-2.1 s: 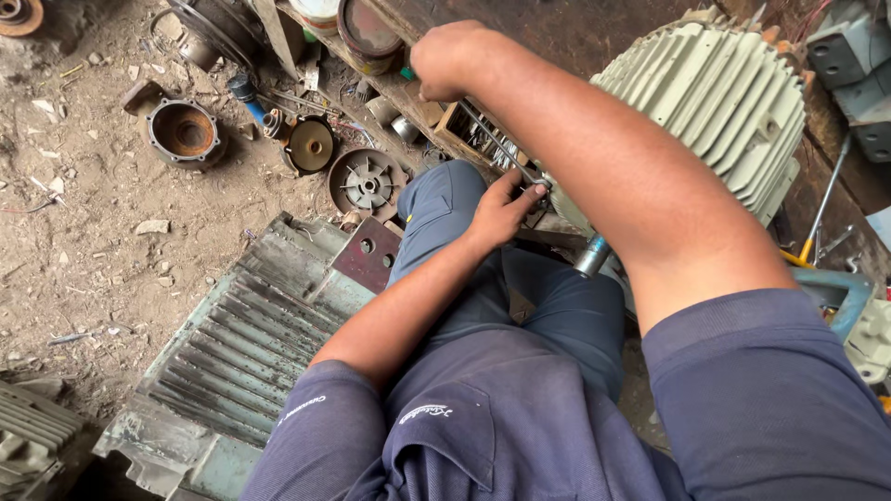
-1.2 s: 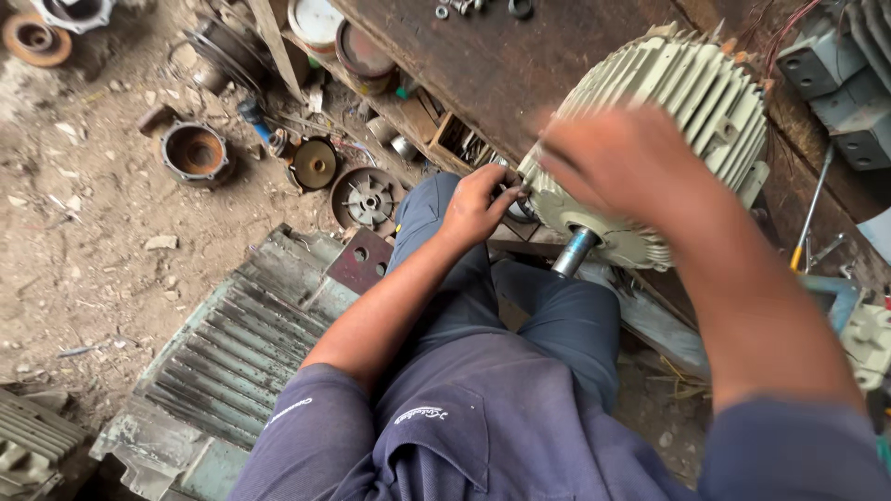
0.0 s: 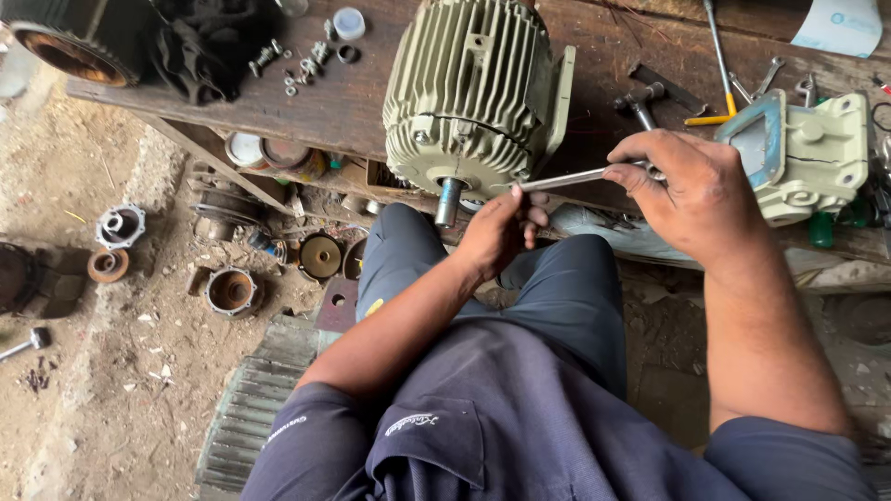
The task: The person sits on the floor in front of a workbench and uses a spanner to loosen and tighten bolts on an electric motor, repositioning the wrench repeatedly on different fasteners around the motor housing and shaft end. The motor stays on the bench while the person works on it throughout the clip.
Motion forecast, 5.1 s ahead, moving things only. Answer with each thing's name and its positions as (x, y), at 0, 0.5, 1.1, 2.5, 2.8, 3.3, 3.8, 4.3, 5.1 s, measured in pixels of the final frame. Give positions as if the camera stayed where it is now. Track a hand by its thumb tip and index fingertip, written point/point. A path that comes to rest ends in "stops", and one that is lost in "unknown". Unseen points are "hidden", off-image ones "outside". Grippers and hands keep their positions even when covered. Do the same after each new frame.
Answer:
long steel socket wrench: (578, 177) (577, 172) (571, 209) hidden hidden (557, 170) (540, 210) (565, 183) (564, 177)
left hand: (514, 185)/(541, 200) (516, 181)/(547, 202) (513, 187)/(552, 223) (528, 210)/(537, 217) (517, 211)/(527, 209) (514, 182)/(540, 210) (508, 174)/(517, 211) (504, 190)/(534, 204) (520, 179)/(539, 198)
right hand: (606, 169)/(619, 155) (607, 165)/(619, 149) (618, 221)/(628, 219) (550, 165)/(548, 160) (541, 170)/(530, 153) (614, 159)/(619, 165) (562, 237)/(569, 235) (614, 180)/(627, 186) (572, 146)/(569, 140)

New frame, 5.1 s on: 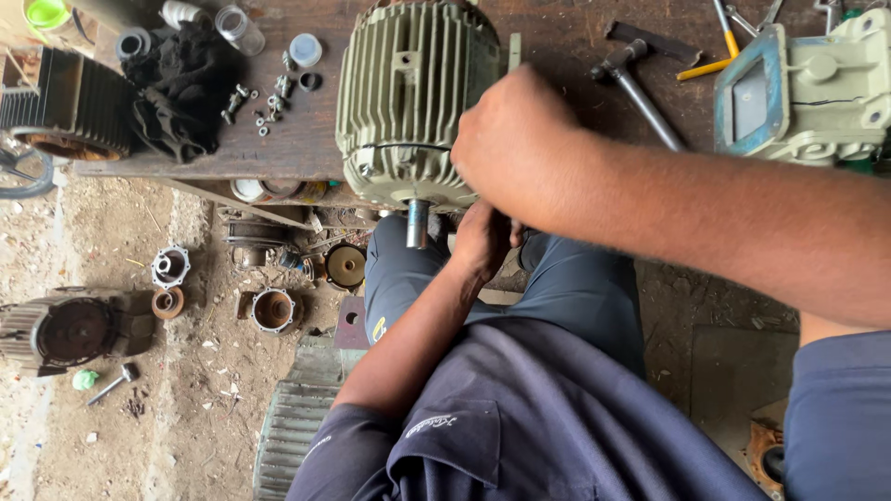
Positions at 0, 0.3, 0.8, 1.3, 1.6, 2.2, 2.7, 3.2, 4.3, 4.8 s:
long steel socket wrench: (530, 184) (531, 180) (510, 212) (539, 198) (520, 186) (518, 199) (517, 207) (528, 229) (497, 183) (533, 204)
left hand: (492, 188)/(516, 203) (479, 192)/(509, 207) (475, 191)/(512, 196) (492, 201)/(514, 212) (489, 193)/(520, 198) (505, 198)/(528, 209) (479, 192)/(520, 201) (475, 206)/(514, 216) (485, 186)/(536, 202) (473, 189)/(518, 216)
right hand: (516, 164)/(514, 157) (566, 188)/(596, 182) (529, 225)/(527, 220) (594, 210)/(589, 211) (559, 188)/(557, 182) (510, 189)/(516, 182) (538, 221)/(531, 206) (555, 248)/(556, 234) (535, 191)/(545, 185) (564, 208)/(574, 206)

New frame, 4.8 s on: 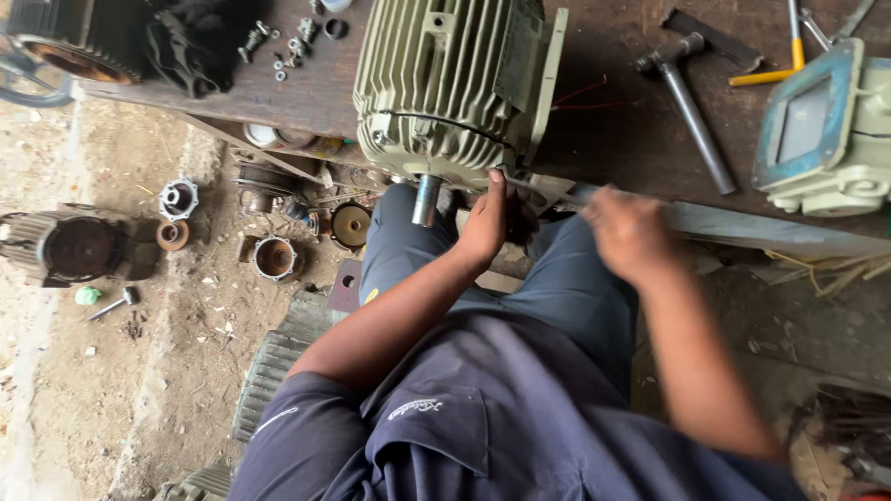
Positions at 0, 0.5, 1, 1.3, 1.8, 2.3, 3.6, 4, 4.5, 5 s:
long steel socket wrench: (551, 196) (538, 222) (549, 174) (526, 176) (563, 174) (516, 196) (519, 171) (555, 178) (530, 203) (556, 191)
left hand: (492, 170)/(533, 206) (499, 194)/(530, 207) (506, 165)/(545, 191) (502, 171)/(549, 199) (506, 171)/(546, 203) (495, 170)/(522, 205) (500, 170)/(577, 184) (492, 171)/(564, 200) (493, 175)/(537, 190) (492, 170)/(538, 182)
right hand: (583, 205)/(594, 205) (556, 241)/(556, 232) (579, 189)/(583, 190) (557, 190)/(562, 184) (608, 174)/(623, 188) (523, 207)/(523, 213) (558, 182)/(565, 174) (609, 188)/(622, 201) (548, 221)/(551, 222) (605, 217)/(610, 218)

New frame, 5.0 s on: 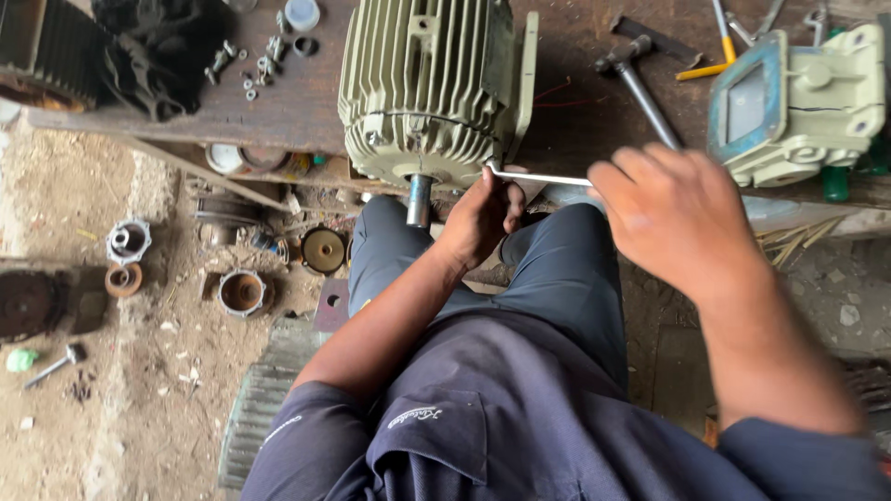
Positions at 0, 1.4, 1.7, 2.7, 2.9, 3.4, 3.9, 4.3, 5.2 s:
long steel socket wrench: (547, 178) (498, 197) (511, 210) (503, 161) (494, 148) (436, 144) (361, 129) (343, 137) (439, 194)
left hand: (481, 167)/(524, 176) (472, 174)/(513, 200) (475, 186)/(494, 202) (388, 145)/(373, 148) (391, 149)/(373, 149) (388, 157)/(389, 153) (401, 153)/(396, 151) (402, 151)/(398, 161) (382, 163)/(392, 157)
right hand: (602, 192)/(607, 191) (517, 201)/(516, 203) (532, 221)/(531, 216) (558, 162)/(566, 162) (549, 148)/(565, 145) (451, 131)/(466, 114) (274, 112)/(248, 100) (268, 127)/(235, 118) (463, 220)/(464, 197)

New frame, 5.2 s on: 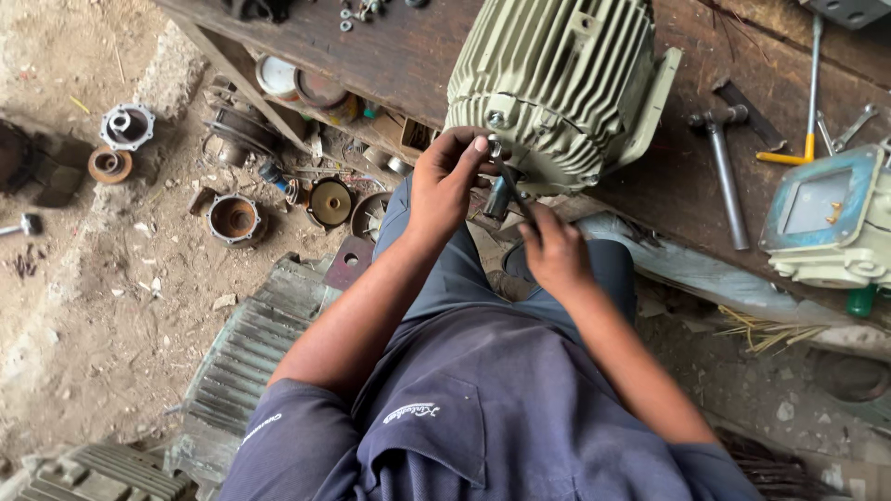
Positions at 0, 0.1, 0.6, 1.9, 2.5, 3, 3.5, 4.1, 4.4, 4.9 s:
long steel socket wrench: (515, 192) (514, 188) (472, 104) (516, 175) (560, 185) (421, 78) (408, 85) (507, 178) (511, 196) (425, 73)
left hand: (478, 144)/(486, 141) (472, 145)/(481, 139) (484, 148)/(489, 139) (481, 133)/(478, 140) (474, 166)/(484, 152) (479, 138)/(473, 133) (479, 134)/(475, 139) (476, 128)/(474, 132) (466, 155)/(467, 141) (470, 134)/(469, 134)
right hand: (524, 223)/(533, 202) (542, 230)/(546, 207) (432, 50)/(450, 18) (528, 214)/(547, 203) (619, 197)/(620, 189) (364, 21)/outside (350, 45)/(340, 38) (532, 228)/(545, 212) (553, 238)/(550, 210) (370, 3)/outside

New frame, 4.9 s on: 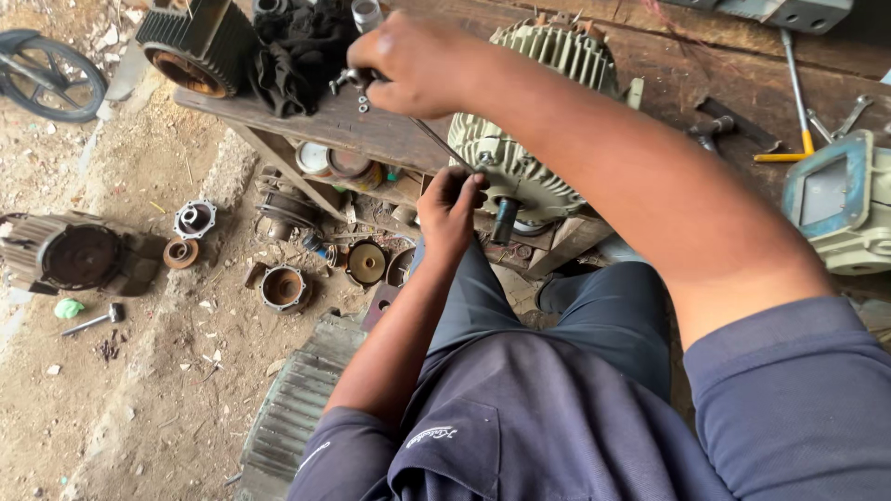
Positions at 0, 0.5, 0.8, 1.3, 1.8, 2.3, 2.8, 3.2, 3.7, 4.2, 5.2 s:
long steel socket wrench: (429, 132) (415, 138) (426, 135) (512, 214) (543, 196) (418, 141) (424, 150) (541, 199) (532, 220) (450, 143) (544, 200)
left hand: (475, 177)/(475, 177) (481, 172)/(477, 180) (478, 172)/(474, 180) (474, 166)/(473, 169) (473, 198)/(473, 190) (484, 173)/(480, 182) (486, 173)/(480, 171) (485, 177)/(478, 181) (482, 189)/(478, 173) (483, 176)/(481, 176) (486, 172)/(475, 179)
right hand: (377, 87)/(359, 59) (360, 108)/(346, 97) (373, 95)/(356, 72) (536, 257)/(554, 249) (585, 191)/(591, 180) (356, 121)/(346, 101) (357, 131)/(351, 114) (592, 225)/(603, 219) (571, 247)/(577, 235) (370, 122)/(380, 81) (589, 230)/(602, 222)

